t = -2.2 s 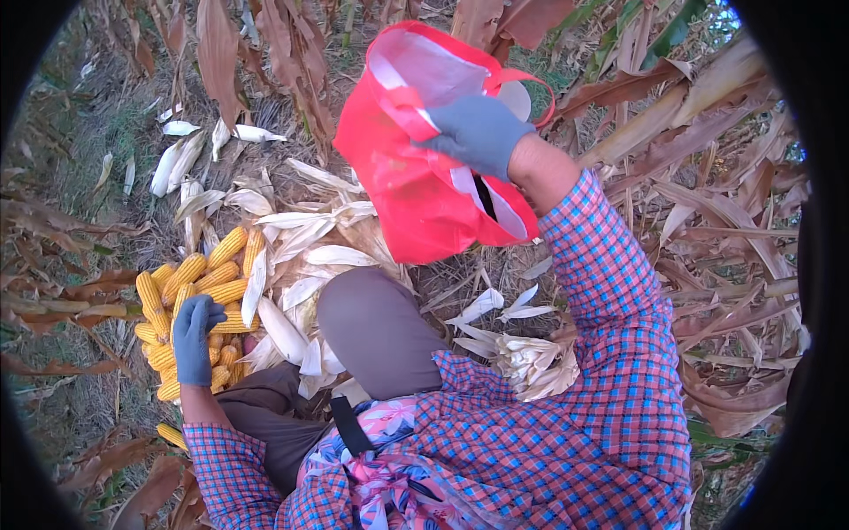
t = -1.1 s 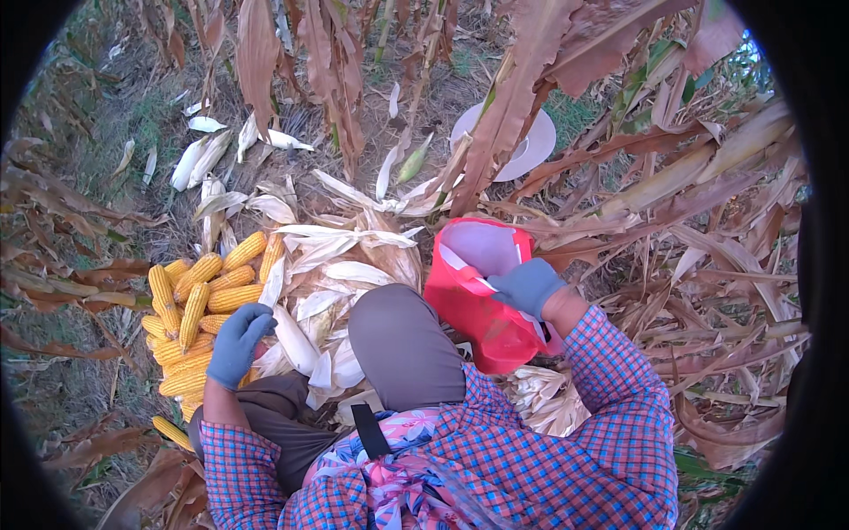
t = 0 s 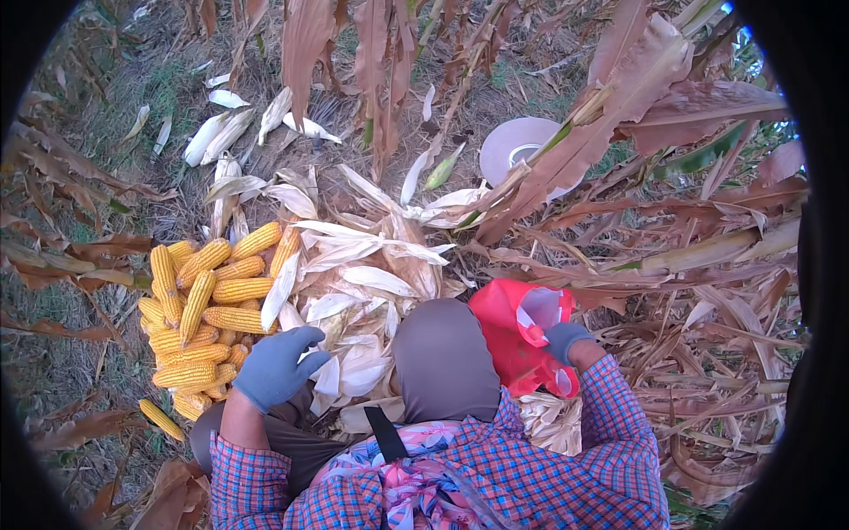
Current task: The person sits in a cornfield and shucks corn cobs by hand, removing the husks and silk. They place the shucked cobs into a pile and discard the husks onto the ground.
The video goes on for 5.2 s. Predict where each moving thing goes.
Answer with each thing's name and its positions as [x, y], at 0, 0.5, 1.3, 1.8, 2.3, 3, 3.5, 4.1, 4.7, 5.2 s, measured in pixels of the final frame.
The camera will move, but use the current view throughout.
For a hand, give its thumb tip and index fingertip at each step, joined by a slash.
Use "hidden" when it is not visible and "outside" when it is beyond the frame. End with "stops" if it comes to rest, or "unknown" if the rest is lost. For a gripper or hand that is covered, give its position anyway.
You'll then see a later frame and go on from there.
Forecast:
red tote bag: [520, 334] [516, 322] [538, 284] stops
wide-brimmed sun hat: [529, 159] [529, 159] [529, 159] [529, 159] [529, 159] [529, 159] [529, 159] [529, 159] [529, 159] [509, 136]
small green corn ear: [443, 168] [443, 168] [443, 168] [443, 168] [449, 172] [435, 169] [428, 176] [337, 259] stops
left hand: [327, 355]/[320, 341] [327, 362]/[318, 344] [309, 305]/[313, 294] [306, 282]/[308, 273] [310, 296]/[310, 285] [322, 267]/[319, 262] [351, 239]/[350, 232] [344, 274]/[325, 269] stops
right hand: [543, 349]/[546, 341] [524, 328]/[525, 313] [496, 187]/[495, 194] [445, 172]/[460, 177] [427, 188]/[444, 192] [432, 182]/[448, 189] [410, 178]/[422, 181] [476, 170]/[481, 177] [518, 191]/[519, 208] [490, 119]/[493, 130]

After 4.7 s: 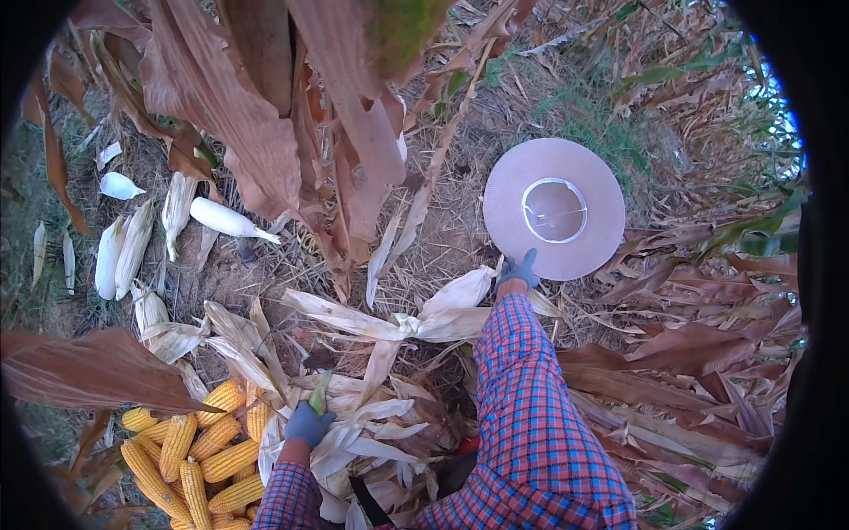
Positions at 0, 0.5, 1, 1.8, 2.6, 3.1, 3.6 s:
wide-brimmed sun hat: [554, 209] [539, 204] outside outside hidden hidden hidden
small green corn ear: [320, 396] [321, 388] [275, 470] hidden hidden [322, 484] [322, 484]
left hand: [334, 417]/[307, 408] [336, 411]/[310, 400] [302, 493]/[272, 468] outside unknown
right hand: [534, 248]/[533, 265] [512, 180]/[512, 191] outside/[519, 513] unknown

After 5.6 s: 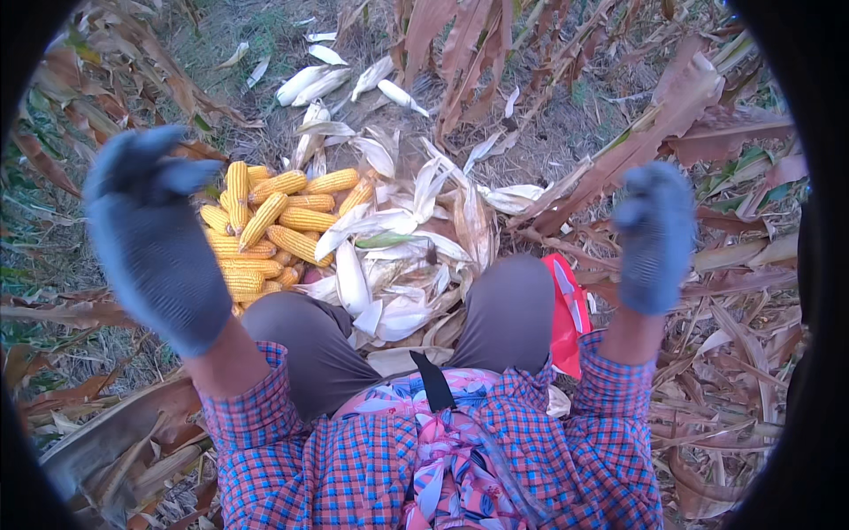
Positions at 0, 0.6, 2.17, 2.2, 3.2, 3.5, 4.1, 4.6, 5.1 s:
large ear of corn with pale husk: [352, 277] [352, 277] [379, 183] [376, 183] [386, 196] [393, 200] [388, 214] [388, 203] [353, 199]
left hand: [113, 193]/[130, 133] [283, 160]/[292, 156] [400, 204]/[369, 165] [403, 206]/[370, 164] [399, 203]/[391, 179] [370, 183]/[390, 182] [379, 193]/[394, 189] [388, 179]/[379, 160] [316, 154]/[328, 144]
right hand: [644, 186]/[634, 166] [412, 246]/[415, 235] [393, 174]/[396, 169] [393, 174]/[397, 171] [424, 150]/[431, 161] [428, 140]/[416, 151] [409, 149]/[376, 152] [417, 153]/[400, 151] [441, 132]/[417, 141]

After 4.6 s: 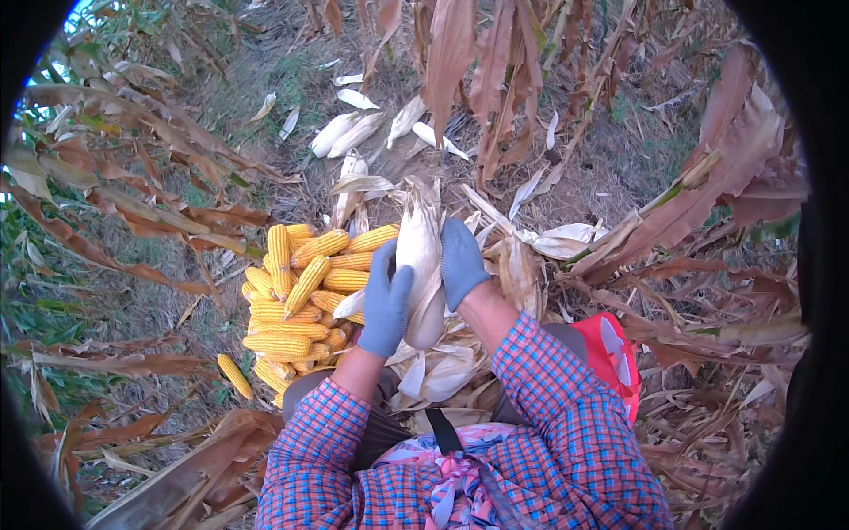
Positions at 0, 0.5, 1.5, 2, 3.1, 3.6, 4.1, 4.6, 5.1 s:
large ear of corn with pale husk: [421, 272] [384, 273] [367, 236] [385, 255] [417, 268] [425, 268] [423, 270] [425, 273] [414, 278]
left hand: [411, 267]/[401, 242] [336, 243]/[349, 227] [356, 233]/[355, 215] [363, 242]/[374, 229] [390, 258]/[402, 244] [412, 260]/[405, 242] [407, 253]/[398, 255] [399, 249]/[402, 238] [395, 240]/[402, 244]
right hand: [443, 223]/[427, 220] [465, 200]/[441, 213] [378, 292]/[393, 254] [400, 264]/[415, 260] [433, 220]/[441, 216] [430, 230]/[429, 217] [424, 239]/[429, 224] [425, 238]/[430, 224] [413, 254]/[430, 227]

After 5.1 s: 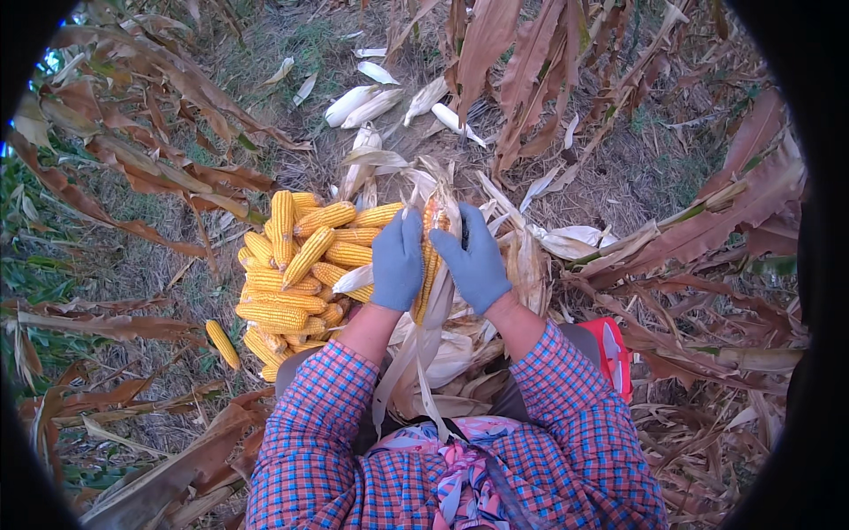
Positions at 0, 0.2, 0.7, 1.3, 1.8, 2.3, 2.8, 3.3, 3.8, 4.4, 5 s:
large ear of corn with pale husk: [431, 260] [431, 263] [436, 264] [435, 277] [443, 339] [438, 385] [443, 387] [443, 306] [427, 304] [414, 270] [408, 262]
left hand: [416, 217]/[421, 223] [411, 216]/[408, 222] [427, 224]/[432, 210] [414, 230]/[437, 226] [419, 314]/[432, 296] [420, 367]/[437, 353] [434, 365]/[438, 342] [468, 343]/[425, 282] [448, 331]/[413, 278] [428, 288]/[410, 243] [416, 274]/[409, 235]
right hand: [434, 234]/[451, 209] [439, 233]/[450, 209] [447, 227]/[448, 207] [458, 224]/[463, 227] [466, 296]/[456, 283] [448, 345]/[434, 333] [446, 351]/[436, 356] [475, 242]/[457, 248] [457, 251]/[439, 255] [492, 213]/[457, 222] [451, 245]/[449, 233]

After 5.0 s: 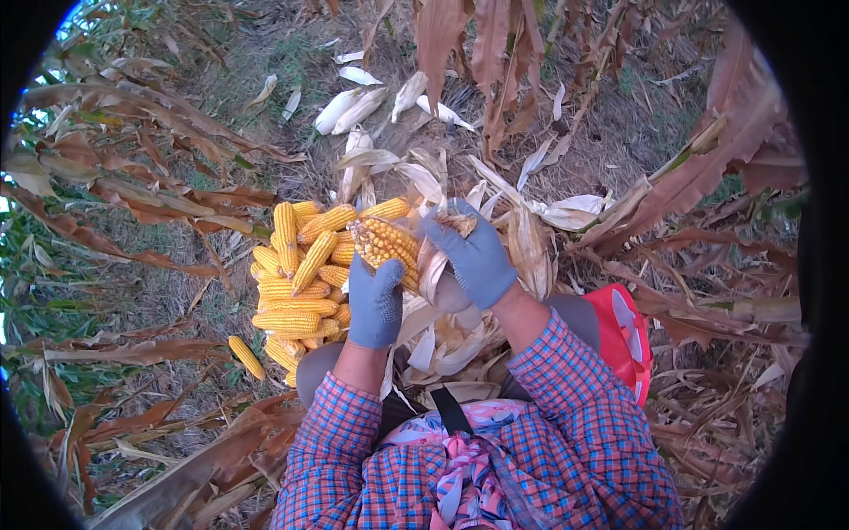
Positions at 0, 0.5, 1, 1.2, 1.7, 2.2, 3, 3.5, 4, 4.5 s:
large ear of corn with pale husk: [390, 252] [396, 273] [403, 270] [396, 262] [348, 232] [322, 219] [387, 200] [389, 209] [475, 146] [414, 245]
left hand: [396, 261]/[391, 226] [414, 298]/[397, 236] [436, 290]/[389, 223] [412, 271]/[382, 226] [305, 196]/[306, 192] [300, 185]/[287, 187] [352, 179]/[373, 169] [337, 180]/[340, 176] [368, 210]/[366, 213] [370, 200]/[424, 207]
right hand: [429, 230]/[428, 218] [408, 255]/[400, 239] [426, 233]/[418, 229] [444, 215]/[432, 215] [490, 191]/[477, 195] [494, 203]/[504, 181] [393, 240]/[383, 208] [393, 255]/[386, 214] [465, 169]/[461, 144] [418, 237]/[405, 192]

